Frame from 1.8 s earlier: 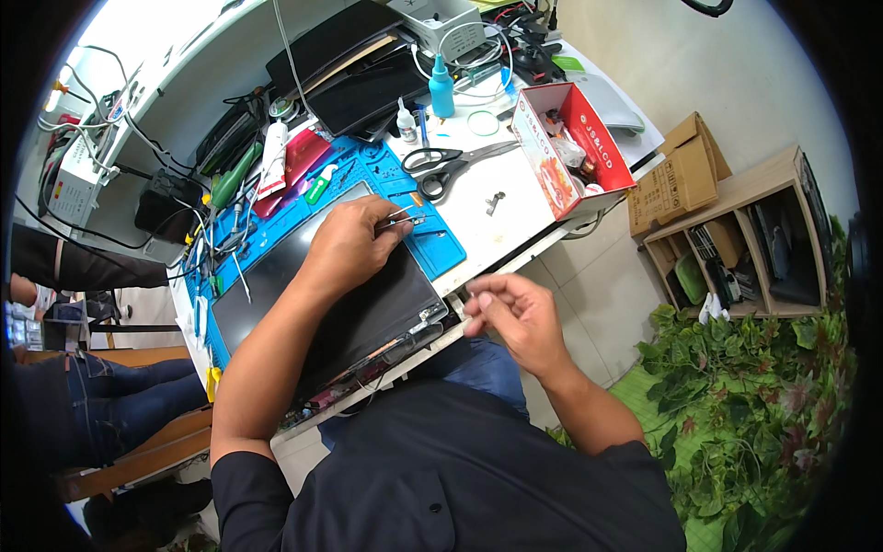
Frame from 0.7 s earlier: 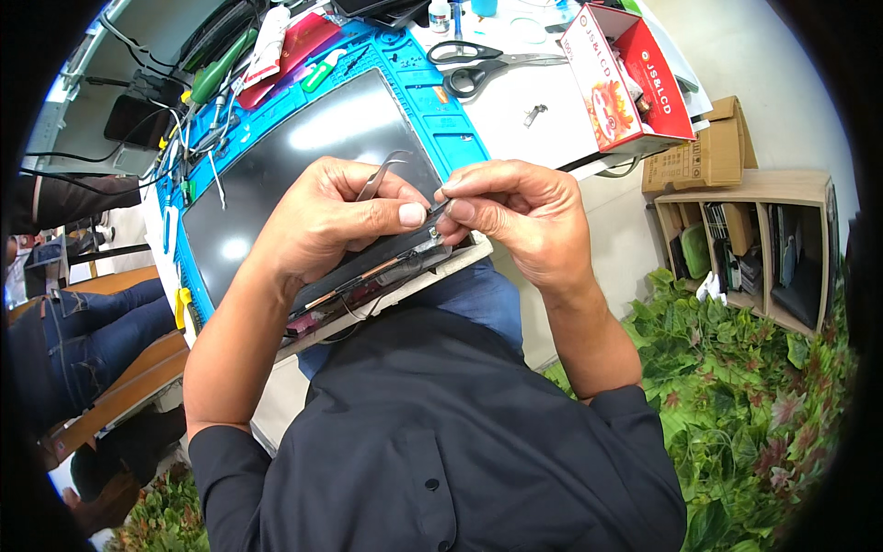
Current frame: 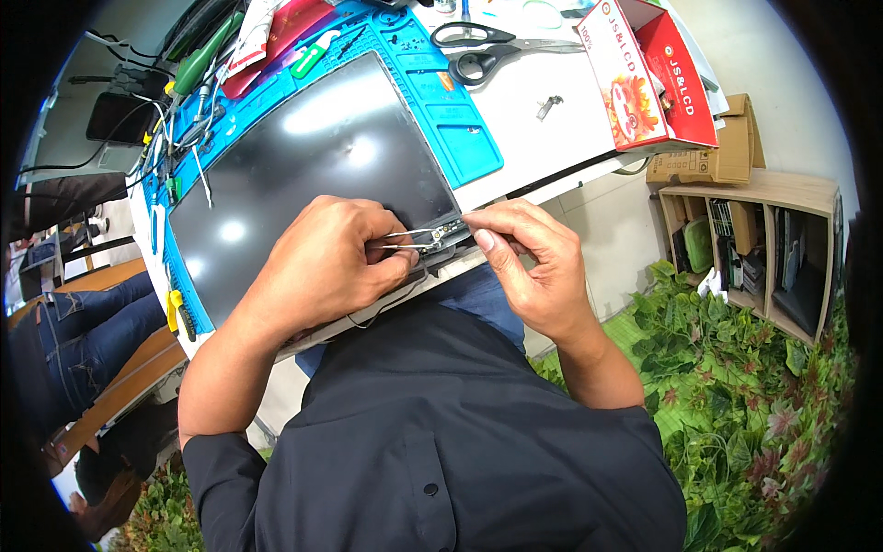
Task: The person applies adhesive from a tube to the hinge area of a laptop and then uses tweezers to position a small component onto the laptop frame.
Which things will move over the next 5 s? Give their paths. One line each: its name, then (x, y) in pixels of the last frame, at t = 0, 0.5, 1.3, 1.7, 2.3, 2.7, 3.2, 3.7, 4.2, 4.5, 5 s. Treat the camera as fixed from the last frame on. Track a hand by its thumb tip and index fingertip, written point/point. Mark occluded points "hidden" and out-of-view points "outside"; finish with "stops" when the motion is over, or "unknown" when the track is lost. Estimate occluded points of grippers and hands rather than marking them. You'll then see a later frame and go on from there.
curved metal tweezers: (396, 240) (397, 237) (394, 234) (394, 233) (381, 224) (383, 238) (390, 242) (394, 238) (391, 226) stops
right hand: (484, 234)/(470, 217) (476, 239)/(467, 220) (478, 244)/(459, 225) (476, 256)/(453, 237) (467, 266)/(459, 247) (423, 294)/(412, 273) (441, 298)/(413, 275) (476, 251)/(458, 228) (476, 242)/(467, 224) (475, 246)/(461, 228) (476, 248)/(460, 232)

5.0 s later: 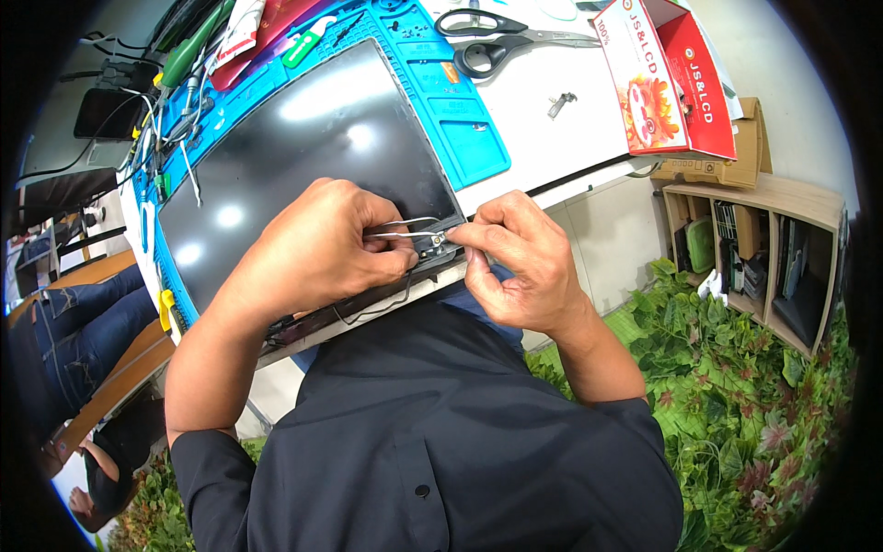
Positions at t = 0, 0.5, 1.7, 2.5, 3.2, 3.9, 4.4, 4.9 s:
curved metal tweezers: (392, 229) (385, 226) (401, 234) (385, 259) (378, 301) (374, 284) (373, 286) (377, 294)
left hand: (399, 258)/(387, 250) (403, 261)/(391, 255) (400, 263)/(387, 252) (393, 275)/(401, 258) (380, 305)/(403, 269) (374, 288)/(371, 278) (370, 296)/(368, 285) (372, 301)/(370, 291)
right hand: (478, 252)/(462, 236) (478, 252)/(461, 237) (430, 254)/(423, 261) (451, 255)/(436, 269) (434, 253)/(429, 264) (434, 249)/(422, 254) (426, 255)/(422, 253) (428, 257)/(424, 257)

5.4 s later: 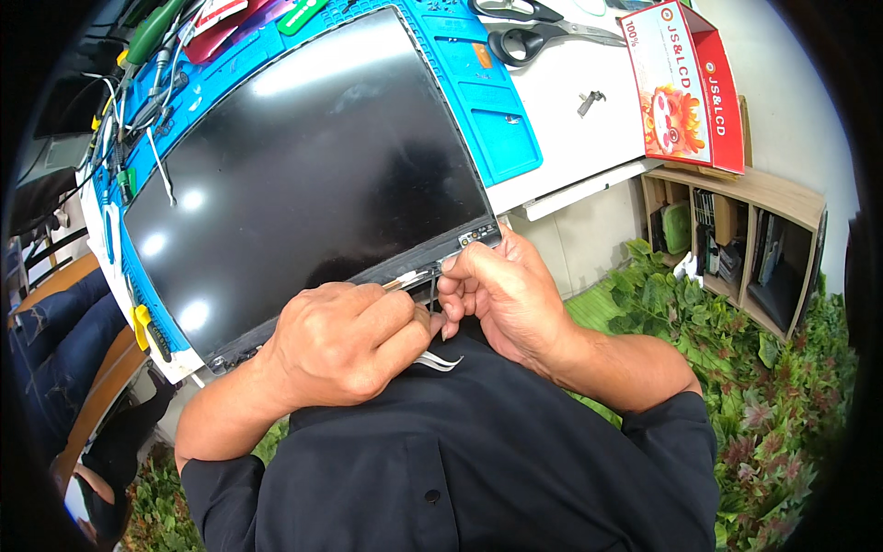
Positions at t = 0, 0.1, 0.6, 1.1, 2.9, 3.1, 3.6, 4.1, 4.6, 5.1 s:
curved metal tweezers: (425, 359) (424, 359) (402, 331) (403, 319) (437, 262) (437, 262) (434, 261) (417, 266) stops
left hand: (418, 327)/(419, 315) (418, 328)/(418, 315) (422, 325)/(421, 285) (429, 325)/(437, 268) (418, 271)/(422, 261) (413, 273)/(422, 259) (405, 274)/(421, 258) (390, 273)/(404, 260) stops
right hand: (448, 259)/(447, 260) (449, 258)/(449, 262) (455, 267)/(447, 256) (483, 248)/(461, 258) (479, 251)/(455, 272) (481, 246)/(457, 272) (486, 239)/(455, 271) (480, 246)/(449, 258) (479, 248)/(461, 272) (472, 249)/(449, 262)

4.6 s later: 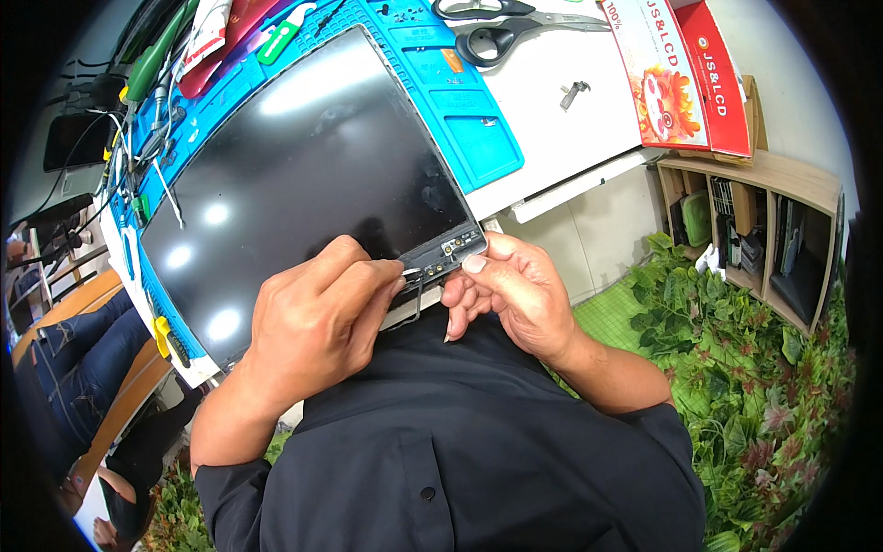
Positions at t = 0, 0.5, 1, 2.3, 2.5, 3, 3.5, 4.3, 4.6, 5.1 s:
curved metal tweezers: (406, 273) (410, 273) (409, 271) (420, 265) (430, 263) (432, 261) (431, 268) (421, 253) (430, 254) (429, 256)
left hand: (383, 284)/(391, 270) (389, 284)/(397, 271) (390, 283)/(397, 269) (400, 277)/(409, 260) (407, 276)/(417, 259) (409, 275)/(419, 257) (410, 277)/(421, 263) (399, 265)/(408, 250) (406, 266)/(415, 253) (408, 269)/(416, 253)
right hand: (470, 253)/(455, 278) (462, 255)/(442, 269) (476, 246)/(450, 265) (466, 234)/(460, 268) (470, 233)/(462, 268) (472, 235)/(464, 271) (470, 237)/(461, 268) (457, 247)/(450, 262) stops

